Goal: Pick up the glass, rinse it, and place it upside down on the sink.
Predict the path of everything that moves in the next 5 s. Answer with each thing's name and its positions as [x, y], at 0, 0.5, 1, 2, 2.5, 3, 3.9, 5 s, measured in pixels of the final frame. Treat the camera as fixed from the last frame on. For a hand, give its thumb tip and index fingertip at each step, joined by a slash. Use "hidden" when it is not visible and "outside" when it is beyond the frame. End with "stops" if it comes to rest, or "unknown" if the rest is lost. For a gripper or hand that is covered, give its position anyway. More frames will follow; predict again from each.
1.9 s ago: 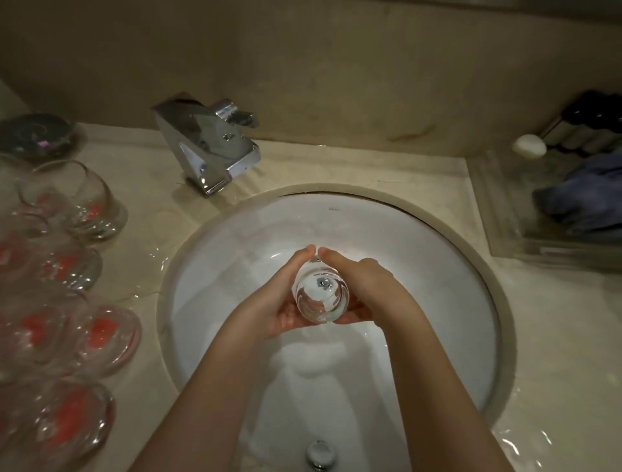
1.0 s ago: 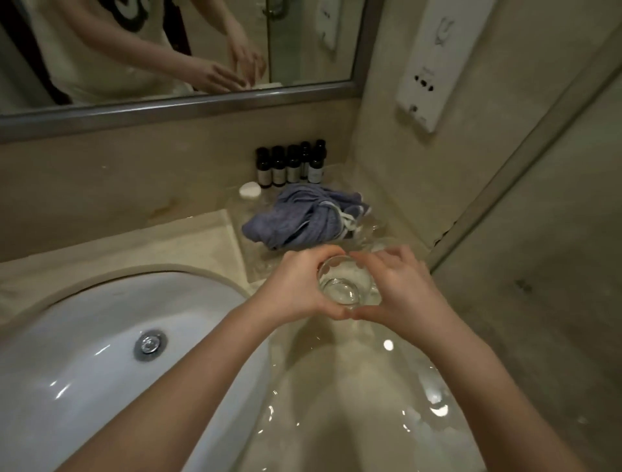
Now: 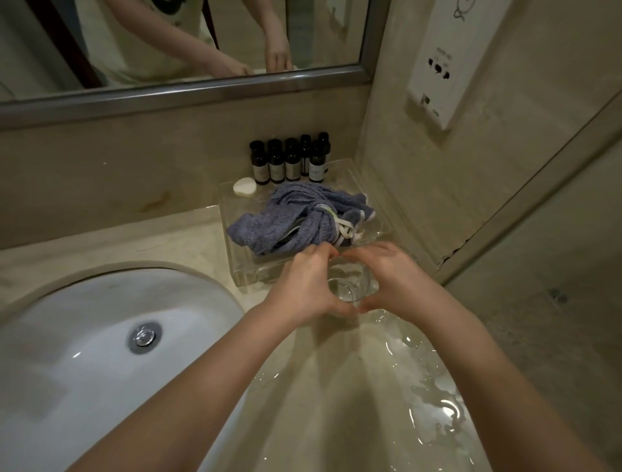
clear drinking glass: outside outside outside outside outside outside [8, 360] [32, 333]
left hand: [362, 314]/[335, 251] [301, 339]/[294, 268] outside outside outside outside outside outside
right hand: [356, 307]/[338, 250] [342, 298]/[313, 244] outside outside outside outside outside [5, 297]/outside

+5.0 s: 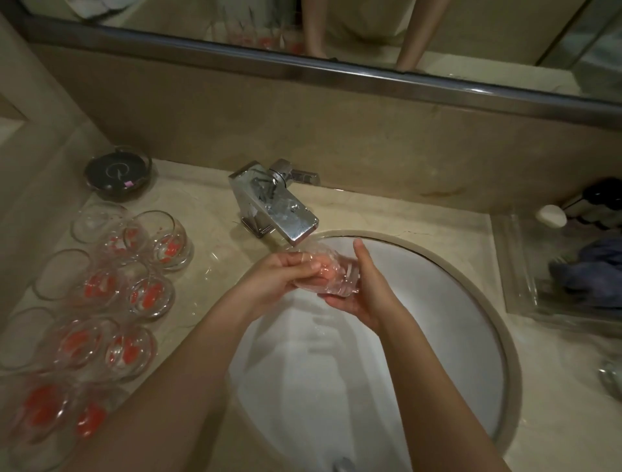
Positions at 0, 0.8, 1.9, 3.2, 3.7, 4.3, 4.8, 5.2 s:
clear drinking glass: [327, 272] [322, 270] [322, 269] [328, 279] [313, 273] [308, 273] [293, 282] [299, 283]
left hand: [321, 267]/[332, 263] [326, 270]/[331, 264] [320, 268]/[326, 261] [331, 249]/[314, 247] [324, 242]/[307, 236] [294, 250]/[298, 251] [283, 264]/[300, 270] [306, 268]/[298, 260]
right hand: [344, 243]/[320, 257] [327, 247]/[319, 248] [333, 249]/[320, 249] [347, 264]/[332, 269] [330, 246]/[317, 262] [330, 250]/[291, 259] [313, 257]/[283, 277] [330, 206]/[333, 197]

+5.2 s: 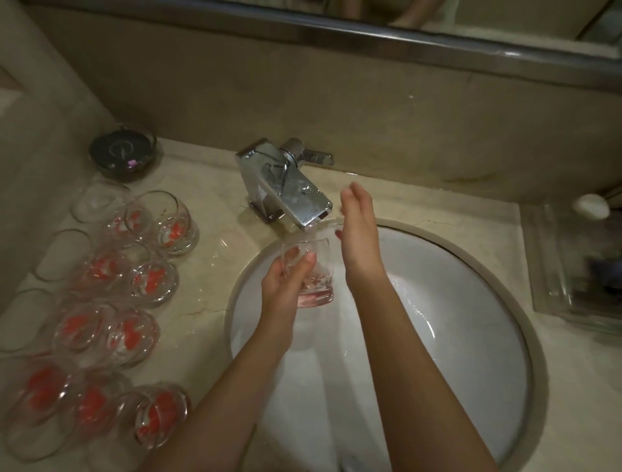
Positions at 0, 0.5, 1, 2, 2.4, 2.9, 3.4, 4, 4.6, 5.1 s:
clear drinking glass: [309, 272] [309, 273] [317, 289] [486, 373] outside [617, 361] [614, 361] [605, 368] stops
clear drinking glass: [148, 419] [148, 419] [148, 419] [148, 419] [148, 419] [148, 419] [148, 419] [148, 419] [148, 419] [173, 402]
left hand: [317, 256]/[308, 249] [325, 260]/[308, 249] [321, 262]/[312, 260] [558, 414]/[517, 362] outside outside outside [523, 386]/[525, 320] [171, 401]/[198, 322] outside/[169, 392]
right hand: [344, 191]/[348, 181] [314, 166]/[321, 155] [326, 263]/[325, 270] [544, 397]/[533, 352] outside outside outside outside [251, 400]/[231, 337] [181, 447]/[178, 372]

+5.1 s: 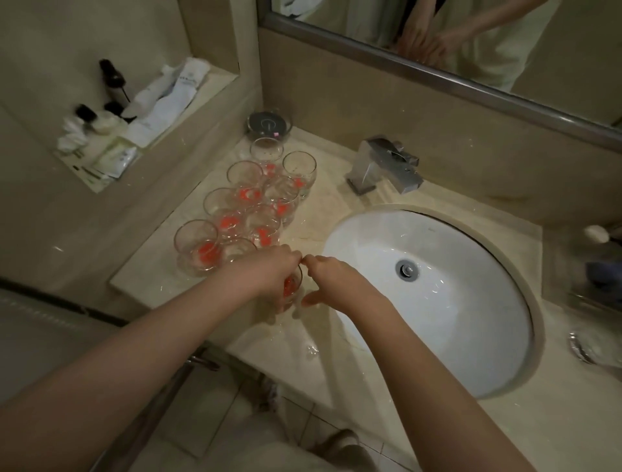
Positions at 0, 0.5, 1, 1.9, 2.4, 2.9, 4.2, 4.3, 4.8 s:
clear drinking glass: [289, 283] [306, 276] [377, 244] [383, 233] [386, 231] [384, 228] [395, 234] stops
left hand: [285, 315]/[294, 272] [320, 292]/[315, 263] [386, 262]/[392, 221] [398, 241]/[390, 206] [400, 239]/[391, 205] [399, 233]/[388, 202] [403, 220]/[407, 226] [404, 218]/[409, 226] [411, 215]/[413, 221]
right hand: [303, 300]/[303, 260] [318, 283]/[322, 254] [397, 249]/[398, 228] [408, 158]/[407, 151] [414, 158]/[411, 153] [416, 157]/[413, 152] [416, 211]/[395, 227] [412, 214]/[397, 226] [415, 216]/[398, 225]

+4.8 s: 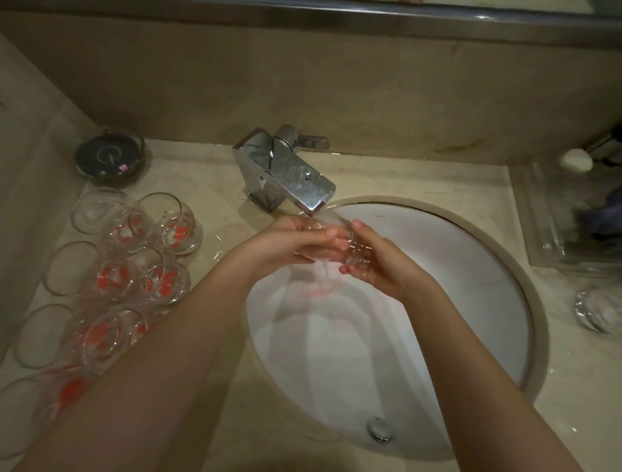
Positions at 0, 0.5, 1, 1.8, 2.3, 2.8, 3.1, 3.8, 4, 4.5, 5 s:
clear drinking glass: [336, 244] [336, 243] [333, 245] [325, 238] [330, 234] [329, 239] [333, 239] [333, 241] [326, 238] [323, 240] [320, 246]
left hand: [337, 234]/[346, 234] [336, 242]/[342, 235] [333, 234]/[338, 239] [321, 231]/[324, 229] [331, 225]/[334, 221] [331, 225]/[339, 226] [334, 234]/[340, 231] [341, 221]/[344, 221] [333, 223]/[319, 211] [322, 203]/[313, 204] [329, 219]/[311, 214]
right hand: [346, 225]/[331, 239] [345, 218]/[330, 251] [343, 224]/[327, 245] [339, 210]/[313, 239] [337, 215]/[323, 231] [337, 218]/[324, 236] [346, 211]/[319, 237] [339, 228]/[337, 231] [340, 230]/[328, 244] [344, 219]/[317, 232] [338, 209]/[315, 239]

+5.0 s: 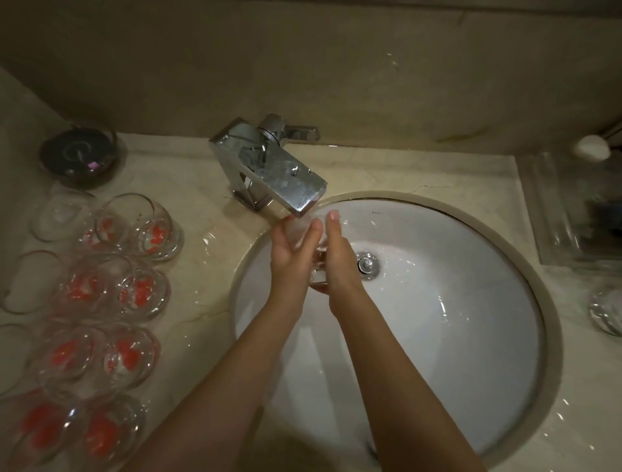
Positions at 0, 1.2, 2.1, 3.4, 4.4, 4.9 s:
clear drinking glass: [313, 248] [311, 242] [309, 265] [615, 429] outside outside
chrome faucet handle: [302, 133] [302, 133] [292, 136] [414, 186] hidden hidden
left hand: [321, 218]/[302, 212] [301, 218]/[296, 211] [327, 251]/[299, 227] outside/[592, 378] outside outside
right hand: [331, 207]/[308, 240] [334, 218]/[309, 234] [301, 137]/[309, 122] outside/[593, 380] outside outside

